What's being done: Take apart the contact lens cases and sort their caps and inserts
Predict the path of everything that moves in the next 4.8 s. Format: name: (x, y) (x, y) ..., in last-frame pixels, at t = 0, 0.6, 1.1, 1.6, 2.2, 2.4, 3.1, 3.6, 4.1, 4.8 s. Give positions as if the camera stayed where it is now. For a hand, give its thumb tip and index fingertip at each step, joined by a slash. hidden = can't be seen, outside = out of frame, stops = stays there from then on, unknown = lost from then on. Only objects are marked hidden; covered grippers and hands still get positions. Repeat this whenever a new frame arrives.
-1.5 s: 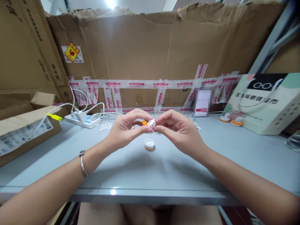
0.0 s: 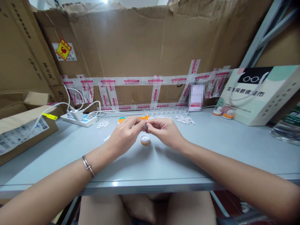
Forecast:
white lens holder insert: (145, 127) (146, 128) (147, 127) (136, 117) (144, 117) (147, 119) (145, 123) (145, 127) (145, 128) (137, 116)
left hand: (142, 127)/(146, 125) (141, 129)/(147, 126) (146, 130)/(149, 126) (139, 118)/(139, 119) (143, 119)/(142, 118) (147, 121)/(144, 119) (145, 126)/(147, 122) (145, 128)/(145, 129) (144, 130)/(145, 130) (140, 120)/(140, 117)
right hand: (146, 126)/(139, 127) (146, 126)/(140, 126) (145, 125)/(145, 126) (170, 117)/(171, 116) (152, 116)/(149, 113) (146, 124)/(141, 116) (148, 121)/(143, 118) (145, 126)/(140, 122) (147, 129)/(140, 124) (157, 114)/(157, 111)

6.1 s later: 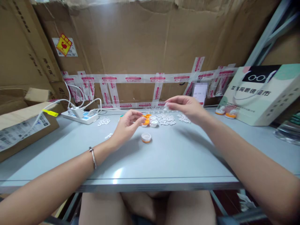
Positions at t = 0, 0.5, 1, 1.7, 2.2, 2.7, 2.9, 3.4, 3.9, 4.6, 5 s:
white and orange lens case base: hidden hidden hidden (153, 111) (142, 115) stops
left hand: (146, 119)/(143, 117) (147, 124)/(147, 124) (150, 144)/(146, 136) (150, 144)/(149, 139) (149, 144)/(148, 138) (149, 144)/(149, 137) (148, 145)/(148, 137) (150, 141)/(147, 140) (147, 140)/(146, 142) (118, 131)/(120, 134) (136, 128)/(134, 130)
right hand: (168, 108)/(167, 106) (190, 113)/(193, 114) (147, 145)/(147, 135) (152, 112)/(151, 107) (141, 118)/(140, 115) (147, 126)/(147, 124) (148, 148)/(150, 136) (148, 145)/(149, 138) stops

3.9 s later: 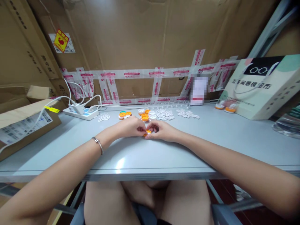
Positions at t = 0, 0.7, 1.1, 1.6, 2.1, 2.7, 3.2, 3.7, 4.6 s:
left hand: (145, 134)/(144, 136) (117, 126)/(118, 129) (133, 122)/(132, 125) (148, 134)/(149, 138) (117, 125)/(117, 128) (146, 133)/(143, 133) (148, 131)/(142, 132) (149, 132)/(142, 132) (98, 121)/(99, 123)

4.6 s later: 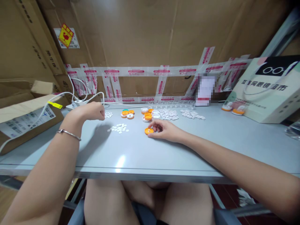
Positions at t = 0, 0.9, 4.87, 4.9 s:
left hand: (100, 118)/(101, 120) (143, 132)/(143, 127) unknown

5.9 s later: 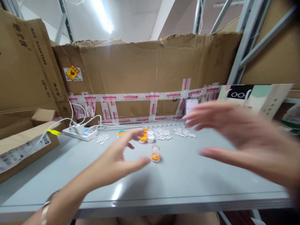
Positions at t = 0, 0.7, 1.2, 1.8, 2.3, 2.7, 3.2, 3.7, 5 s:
orange and white lens case base: (156, 158) (146, 149) (148, 150) (147, 149) (147, 150) (147, 150) (147, 149) (146, 149) (148, 151)
clear plastic cap: (156, 150) (148, 141) (148, 143) (174, 112) hidden hidden hidden hidden hidden
white lens holder insert: hidden hidden hidden (147, 145) (147, 146) (147, 146) (148, 146) (147, 145) (145, 131)
left hand: (138, 155)/(138, 138) (149, 153)/(146, 149) (150, 154)/(148, 151) (150, 154)/(148, 148) (150, 155)/(147, 150) (150, 155)/(148, 150) (152, 156)/(147, 140) (150, 154)/(144, 143) (147, 136)/(146, 132)

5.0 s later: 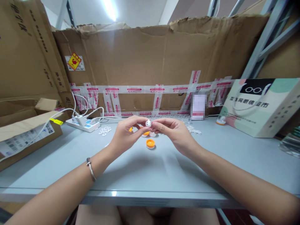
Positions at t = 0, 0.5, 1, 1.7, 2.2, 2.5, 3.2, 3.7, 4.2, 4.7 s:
white lens holder insert: (149, 123) (152, 129) (154, 131) (145, 123) (146, 124) (148, 125) (152, 126) (151, 128) (151, 131) (151, 133)
left hand: (150, 128)/(150, 124) (150, 131)/(154, 129) (150, 133)/(154, 131) (146, 126)/(146, 123) (147, 129)/(149, 124) (148, 127)/(152, 125) (151, 129)/(151, 127) (151, 133)/(154, 127) (151, 133)/(154, 129) (150, 134)/(154, 134)
right hand: (153, 125)/(149, 126) (152, 128)/(148, 126) (151, 130)/(151, 128) (177, 122)/(177, 122) (173, 129)/(174, 128) (165, 121)/(165, 122) (153, 130)/(150, 126) (152, 132)/(153, 130) (153, 129)/(153, 131) (152, 131)/(151, 135)

